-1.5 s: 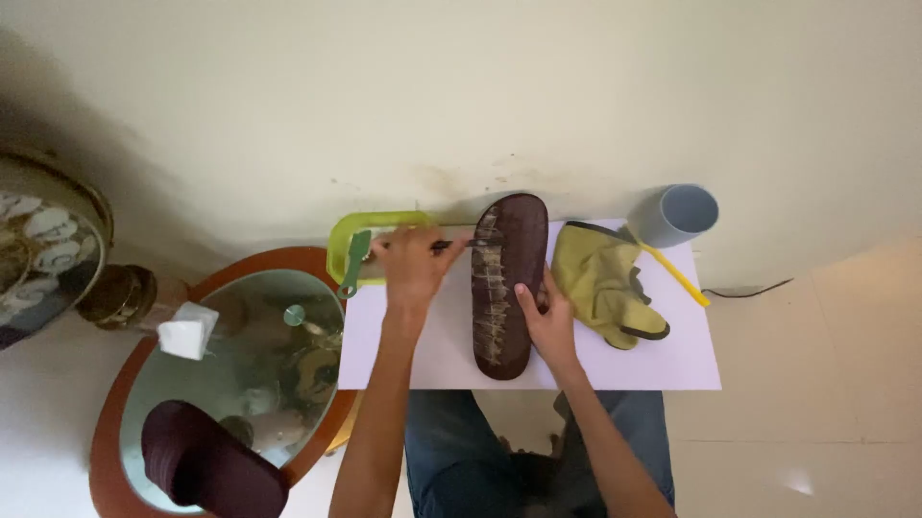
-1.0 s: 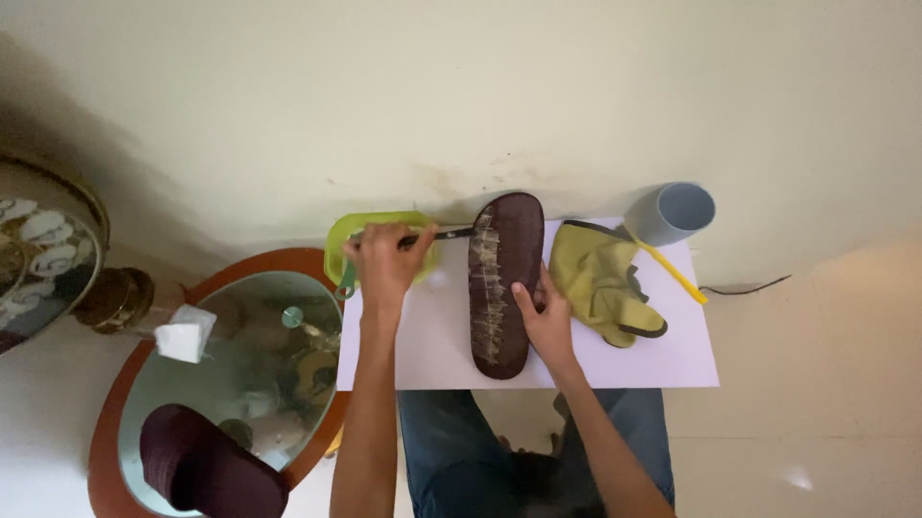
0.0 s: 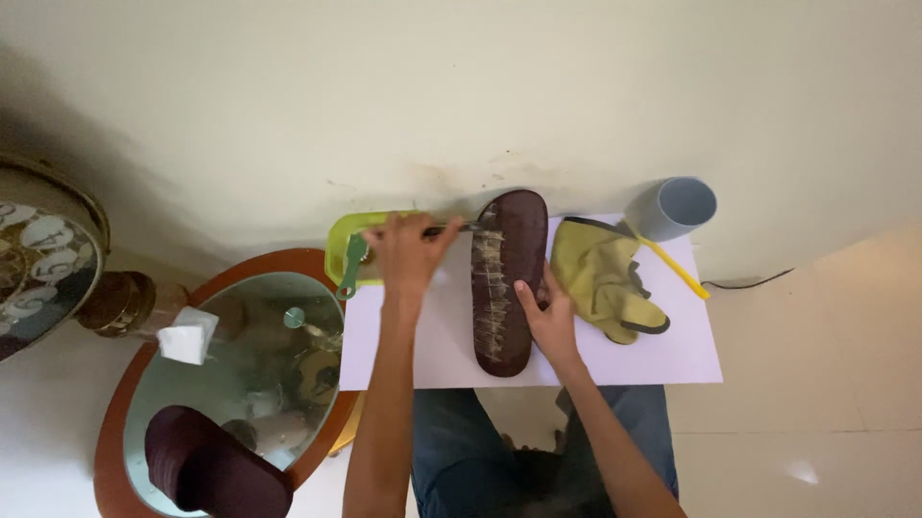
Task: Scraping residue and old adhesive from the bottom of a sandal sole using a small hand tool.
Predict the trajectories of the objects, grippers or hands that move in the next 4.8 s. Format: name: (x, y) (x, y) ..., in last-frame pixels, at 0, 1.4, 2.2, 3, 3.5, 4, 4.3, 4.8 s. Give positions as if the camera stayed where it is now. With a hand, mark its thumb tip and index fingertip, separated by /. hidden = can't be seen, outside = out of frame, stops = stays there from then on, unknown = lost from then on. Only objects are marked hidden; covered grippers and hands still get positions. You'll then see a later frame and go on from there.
left hand: (464, 221)/(432, 234) (463, 241)/(435, 253) (468, 210)/(443, 224) (464, 214)/(435, 239) (455, 217)/(431, 240) (458, 213)/(433, 239) (452, 210)/(425, 242) (458, 216)/(435, 234)

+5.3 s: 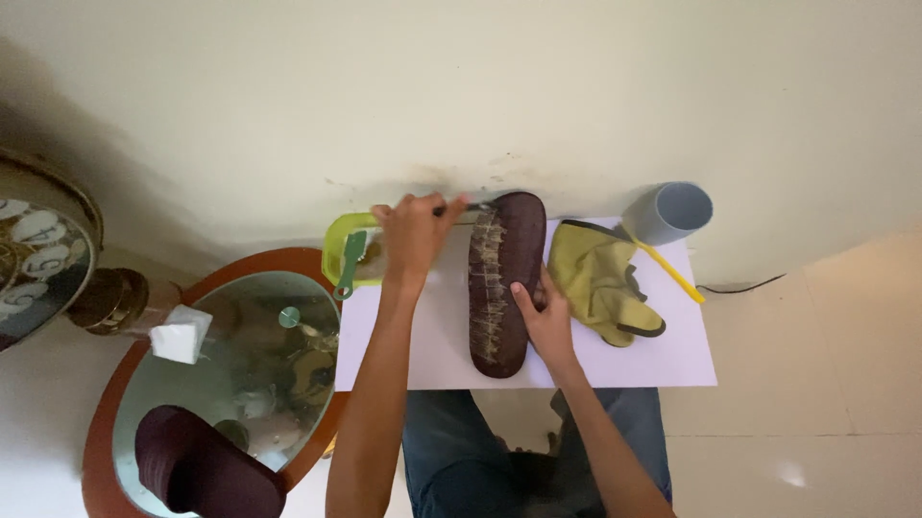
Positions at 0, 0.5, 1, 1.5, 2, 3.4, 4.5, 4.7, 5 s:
black toothbrush: (442, 210) (433, 210) (437, 217) (438, 220) (440, 216) (463, 363) (474, 386) (474, 353) (476, 318)
left hand: (471, 201)/(444, 222) (462, 201)/(437, 222) (463, 206)/(442, 234) (467, 211)/(441, 236) (466, 207)/(449, 228) (458, 383)/(463, 371) (471, 407)/(479, 405) (477, 373)/(482, 366) (478, 337)/(488, 343)

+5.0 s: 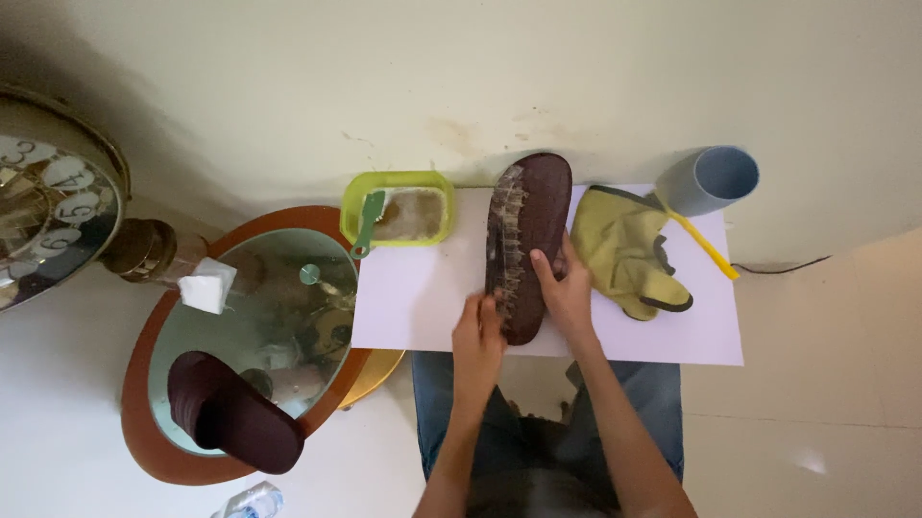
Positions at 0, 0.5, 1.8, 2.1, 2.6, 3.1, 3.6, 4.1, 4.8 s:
black toothbrush: (490, 282) (491, 256) (488, 270) (488, 350) (479, 348) (485, 286) (479, 266) (474, 344) (489, 317)
left hand: (490, 300)/(501, 307) (487, 267)/(508, 277) (478, 281)/(499, 296) (483, 372)/(498, 380) (473, 368)/(489, 377) (473, 300)/(498, 318) (474, 279)/(495, 286) (469, 361)/(485, 371) (483, 335)/(498, 346)

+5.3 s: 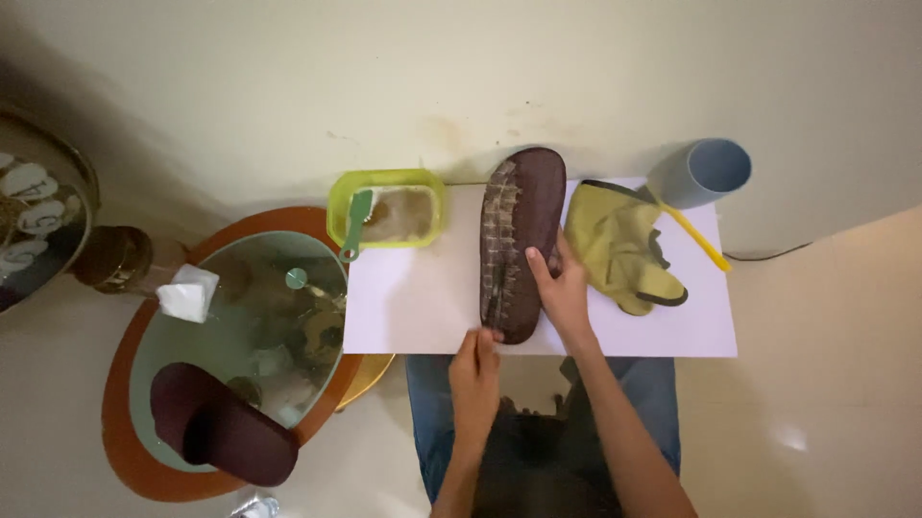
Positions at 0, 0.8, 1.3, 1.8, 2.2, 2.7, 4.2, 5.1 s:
black toothbrush: (490, 317) (497, 235) (494, 356) (493, 203) (492, 346) (497, 210) (498, 357) (491, 350)
left hand: (485, 334)/(502, 347) (489, 251)/(507, 272) (491, 375)/(505, 390) (490, 213)/(507, 229) (492, 366)/(506, 375) (491, 221)/(505, 241) (495, 378)/(512, 394) (488, 366)/(500, 381)

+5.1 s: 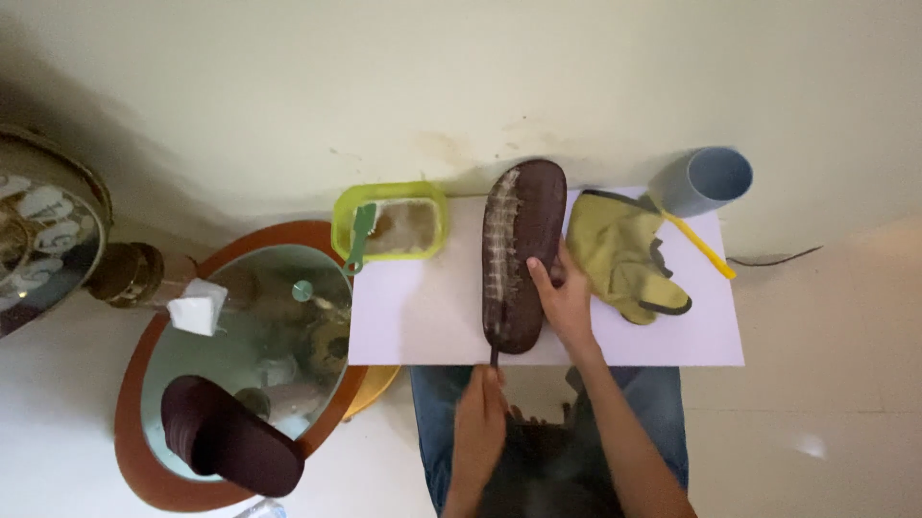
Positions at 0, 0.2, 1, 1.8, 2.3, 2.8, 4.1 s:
black toothbrush: (493, 360) (496, 377) (503, 366) (490, 283) (461, 338) (388, 249) (470, 223)
left hand: (490, 375)/(502, 390) (495, 397)/(508, 413) (502, 386)/(513, 400) (485, 300)/(501, 313) (452, 359)/(464, 353) (387, 249)/(385, 248) (478, 221)/(482, 209)

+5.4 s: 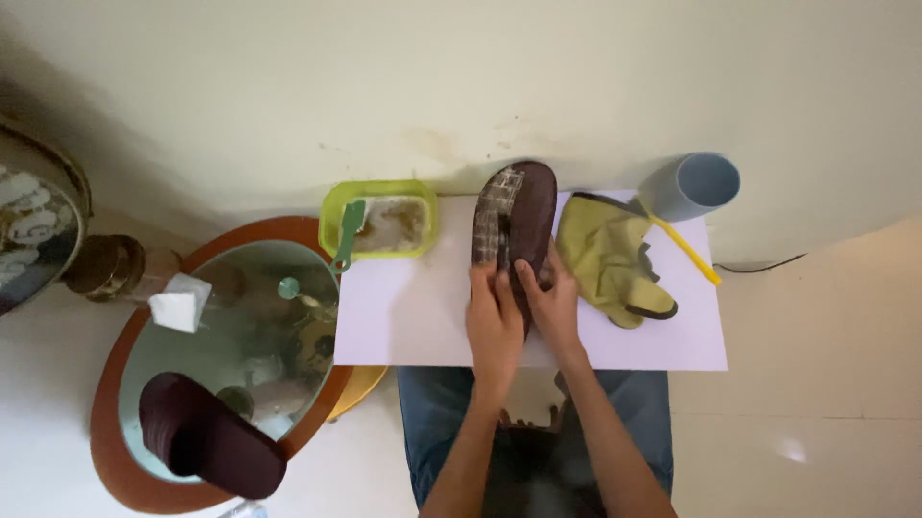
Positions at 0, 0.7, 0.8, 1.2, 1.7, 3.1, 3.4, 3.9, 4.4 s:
black toothbrush: (501, 263) (485, 355) (496, 315) (493, 382) (504, 340) (507, 337) (498, 292) (436, 194) (445, 164)
left hand: (501, 276)/(503, 275) (490, 374)/(489, 353) (497, 330)/(496, 317) (494, 393)/(496, 380) (513, 343)/(511, 332) (508, 343)/(515, 339) (497, 308)/(499, 299) (440, 196)/(447, 193) (472, 155)/(466, 164)

